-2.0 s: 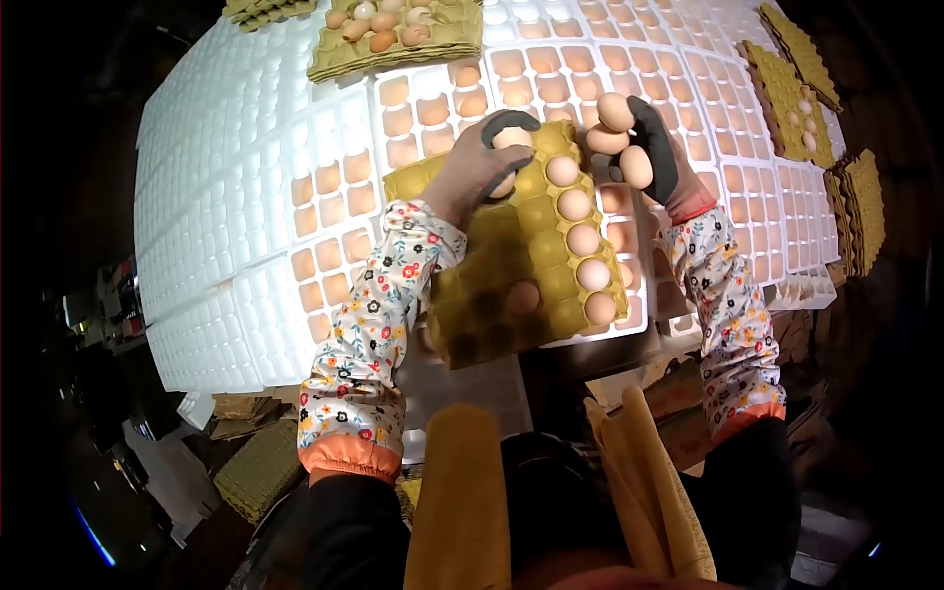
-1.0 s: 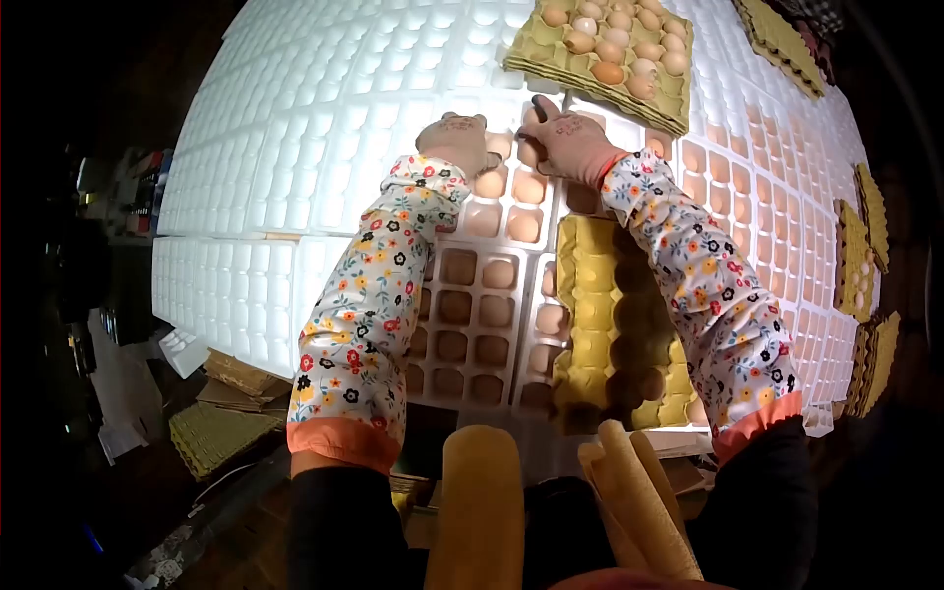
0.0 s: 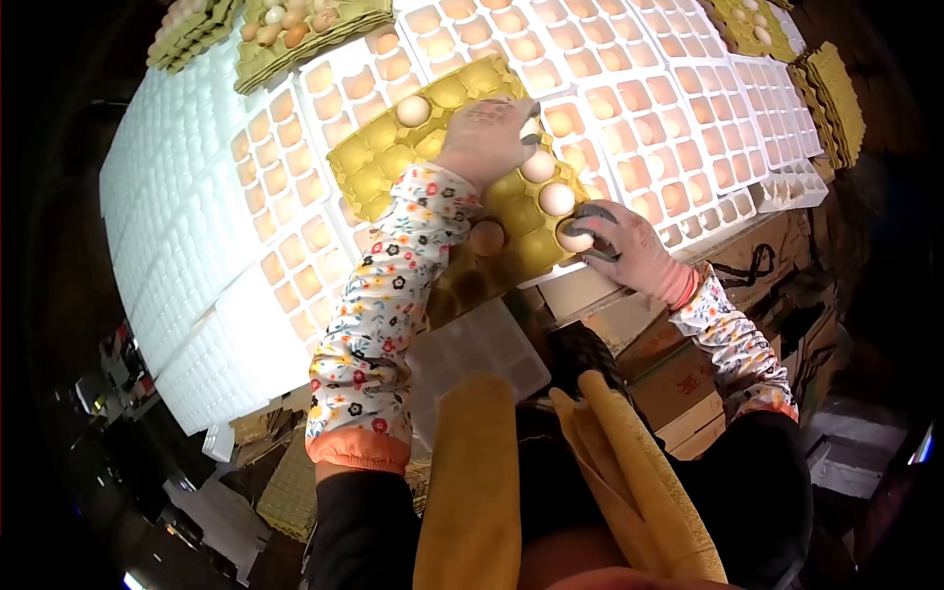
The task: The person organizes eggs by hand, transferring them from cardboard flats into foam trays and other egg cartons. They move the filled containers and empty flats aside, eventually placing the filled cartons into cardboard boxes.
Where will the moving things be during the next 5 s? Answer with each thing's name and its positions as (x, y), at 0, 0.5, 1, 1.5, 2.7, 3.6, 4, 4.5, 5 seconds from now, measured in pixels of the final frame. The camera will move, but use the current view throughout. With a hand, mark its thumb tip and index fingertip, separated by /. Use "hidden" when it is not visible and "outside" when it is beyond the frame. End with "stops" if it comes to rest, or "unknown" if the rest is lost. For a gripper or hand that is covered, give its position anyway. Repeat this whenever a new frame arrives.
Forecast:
yellow cardboard egg flat: (454, 192) (454, 192) (454, 192) (454, 192) (454, 192) (454, 196) (477, 87) outside outside
handful of brown eggs: (534, 145) (506, 161) (282, 373) (270, 347) hidden hidden hidden hidden hidden
handful of brown eggs: (575, 233) (554, 198) (278, 341) (256, 336) hidden hidden hidden hidden hidden
brown egg: (487, 236) (487, 236) (487, 236) (487, 236) (519, 85) hidden hidden hidden hidden
left hand: (536, 146)/(529, 113) (517, 176)/(499, 161) (284, 358)/(280, 356) (257, 339)/(243, 332) (421, 123)/(401, 95) (376, 169)/(332, 166) (308, 170)/(280, 171) (396, 184)/(343, 181) (395, 183)/(343, 180)
right hand: (591, 258)/(574, 224) (566, 218)/(551, 181) (270, 365)/(259, 343) (265, 357)/(253, 332) (509, 97)/(517, 78) (535, 143)/(520, 149) (624, 128)/(602, 110) outside outside

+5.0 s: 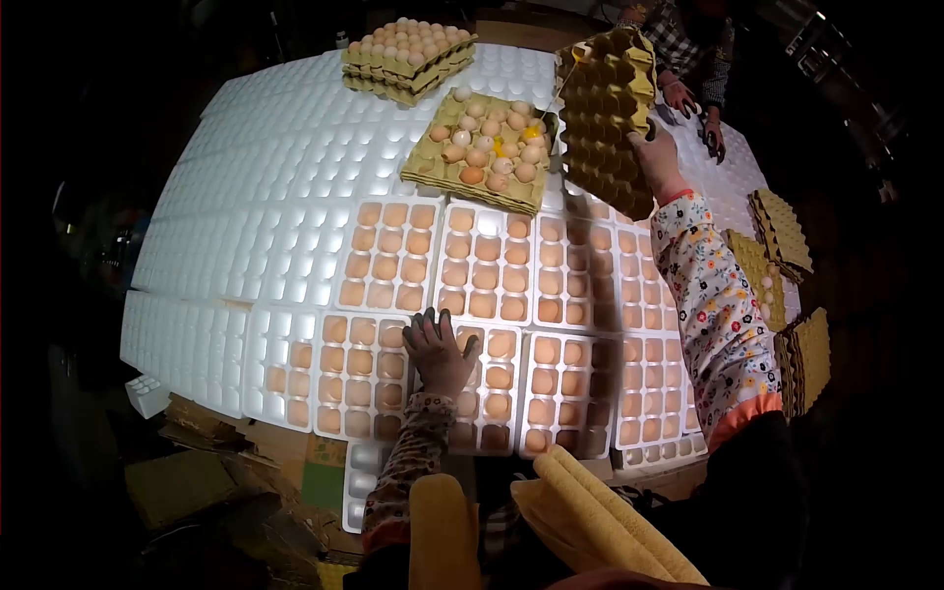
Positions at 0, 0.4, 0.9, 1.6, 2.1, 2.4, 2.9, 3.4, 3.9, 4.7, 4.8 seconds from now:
yellow cardboard egg flat: (608, 118) (645, 195) (833, 348) (804, 349) (839, 366) (787, 386) (486, 540) outside (338, 576) (365, 535) (364, 538)
left hand: (476, 340)/(443, 313) (479, 342)/(443, 313) (601, 401)/(589, 381) (730, 399)/(727, 374) (740, 433)/(736, 412) (698, 500)/(668, 480) outside outside outside stops
right hand: (629, 130)/(636, 115) (672, 252)/(682, 239) (835, 382)/(833, 377) (804, 388)/(796, 385) (817, 407)/(822, 395) (796, 437)/(801, 421) (599, 528)/(589, 533) outside (318, 585)/(306, 584) (345, 539)/(335, 532) (345, 542)/(333, 537)

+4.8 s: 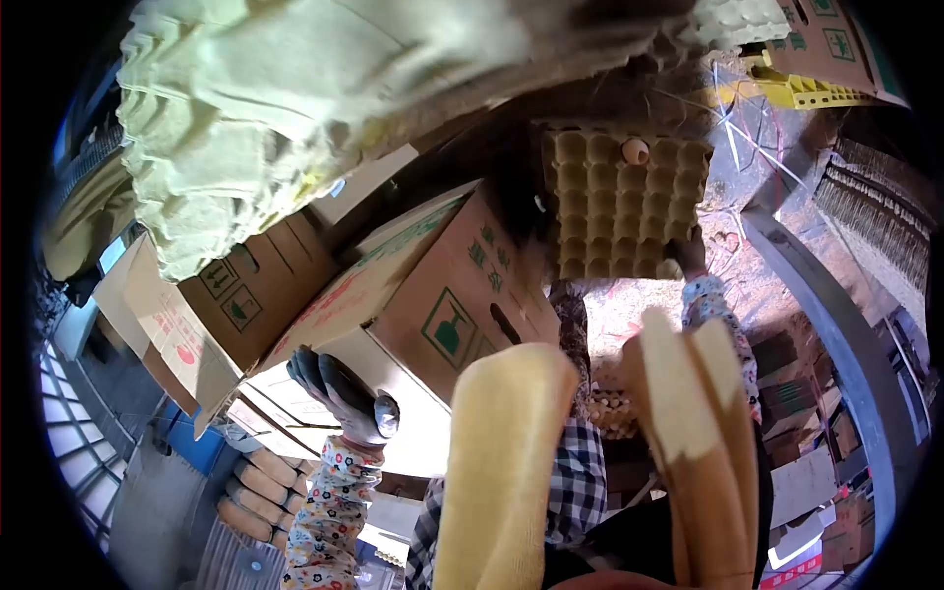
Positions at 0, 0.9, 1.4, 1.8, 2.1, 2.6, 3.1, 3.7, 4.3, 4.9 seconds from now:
yellow cardboard egg flat: (625, 204) (625, 222) (579, 236) hidden hidden hidden hidden hidden hidden (588, 175)
cardboard egg box: (413, 317) (413, 317) (413, 317) (386, 349) (340, 389) (346, 403) (367, 379) stops
pale empty egg flat: hidden hidden hidden hidden (341, 432) (341, 432) (305, 408) (251, 580) outside (656, 287)
pale empty egg flat: hidden hidden hidden hidden (245, 585) (245, 585) outside hidden hidden (681, 313)
left hand: (384, 399)/(319, 358) (387, 392)/(318, 345) (400, 388)/(341, 339) (391, 361)/(366, 349) (387, 465)/(385, 453) (416, 546)/(409, 527) (324, 441)/(352, 431) (265, 587)/(257, 567) outside (466, 512)/(454, 492)
right hand: (667, 242)/(684, 221) (679, 218)/(684, 187) (628, 230)/(654, 206) (442, 436)/(462, 362) (382, 582)/(378, 558) (262, 517)/(267, 495) outside outside outside (721, 314)/(746, 273)

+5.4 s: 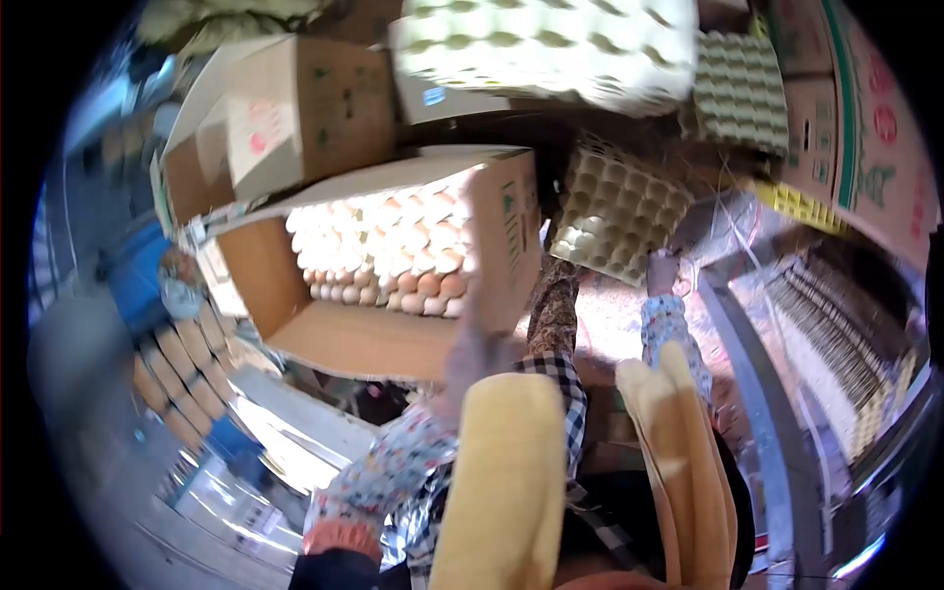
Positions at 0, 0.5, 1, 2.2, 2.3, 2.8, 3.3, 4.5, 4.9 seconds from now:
cardboard flat of brown eggs: (425, 248) (382, 262) (442, 238) (295, 451) (283, 486) (334, 537) (405, 534) stops
handful of brown eggs: hidden hidden hidden hidden hidden hidden (373, 512) (365, 544) (388, 556)
left hand: (531, 330)/(503, 306) (405, 301)/(402, 279) (385, 353)/(386, 347) (327, 464)/(328, 438) (326, 491)/(324, 466) (374, 563)/(361, 549) (432, 559)/(431, 550) (413, 563)/(420, 565) (424, 566)/(428, 565)
right hand: (650, 247)/(667, 239) (351, 291)/(343, 258) (453, 119)/(461, 109) (237, 430)/(241, 408) (244, 466)/(246, 445) (301, 537)/(302, 526) (370, 527)/(375, 520) (369, 549)/(365, 552) (393, 561)/(396, 564)

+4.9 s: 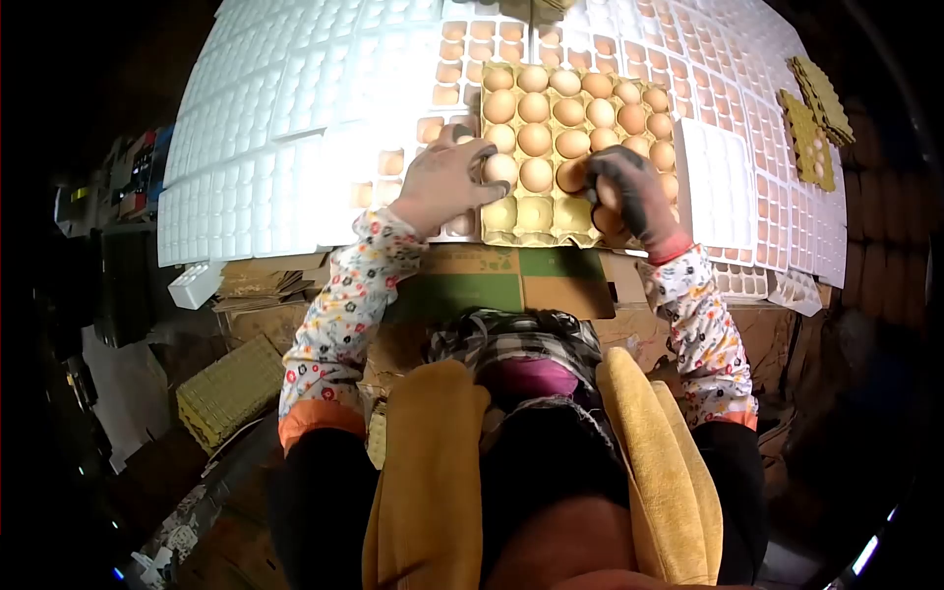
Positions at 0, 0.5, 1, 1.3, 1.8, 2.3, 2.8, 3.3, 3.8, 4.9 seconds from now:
handful of brown eggs: (487, 162) (619, 72) (691, 179) (697, 143) hidden hidden hidden hidden hidden hidden
handful of brown eggs: (608, 199) (688, 197) (733, 199) (729, 163) hidden hidden hidden hidden hidden hidden
handful of brown eggs: hidden hidden hidden hidden (611, 76) (629, 90) (562, 57) (733, 153) (729, 202) hidden
handful of brown eggs: hidden hidden hidden hidden (659, 93) (670, 117) (639, 113) (753, 181) (764, 194) (734, 184)
left hand: (492, 180)/(491, 151) (652, 57)/(649, 62) (709, 192)/(711, 177) (723, 158)/(732, 137) (616, 74)/(611, 59) (643, 102)/(618, 81) (573, 57)/(569, 43) (741, 152)/(734, 129) (737, 239)/(739, 225) (651, 185)/(640, 165)
right hand: (592, 191)/(587, 172) (510, 179)/(507, 169) (739, 187)/(744, 175) (735, 154)/(734, 142) (662, 104)/(653, 75) (682, 118)/(668, 98) (639, 128)/(640, 104) (747, 187)/(758, 176) (765, 185)/(761, 175) (734, 188)/(735, 181)

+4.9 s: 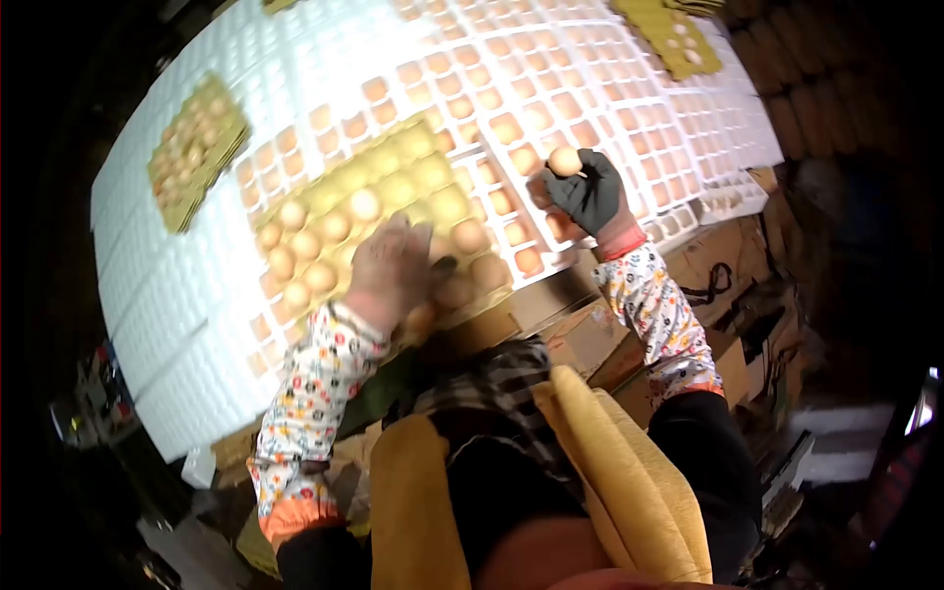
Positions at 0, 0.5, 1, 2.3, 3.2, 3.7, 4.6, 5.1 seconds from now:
handful of brown eggs: hidden (416, 246) (401, 246) (385, 302) (315, 333) (320, 318) (238, 345) hidden
brown egg: hidden hidden hidden hidden hidden (453, 271) (243, 336) hidden
left hand: (438, 255)/(418, 239) (446, 266)/(427, 234) (421, 259)/(396, 226) (416, 325)/(399, 304) (298, 325)/(307, 298) (283, 314)/(313, 282) (242, 348)/(234, 326) (241, 271)/(223, 252)
right hand: (565, 169)/(564, 158) (643, 43)/(638, 38) (491, 238)/(475, 214) (462, 312)/(441, 270) (664, 58)/(667, 61) (470, 290)/(442, 259) (244, 347)/(240, 315) (252, 348)/(243, 319)

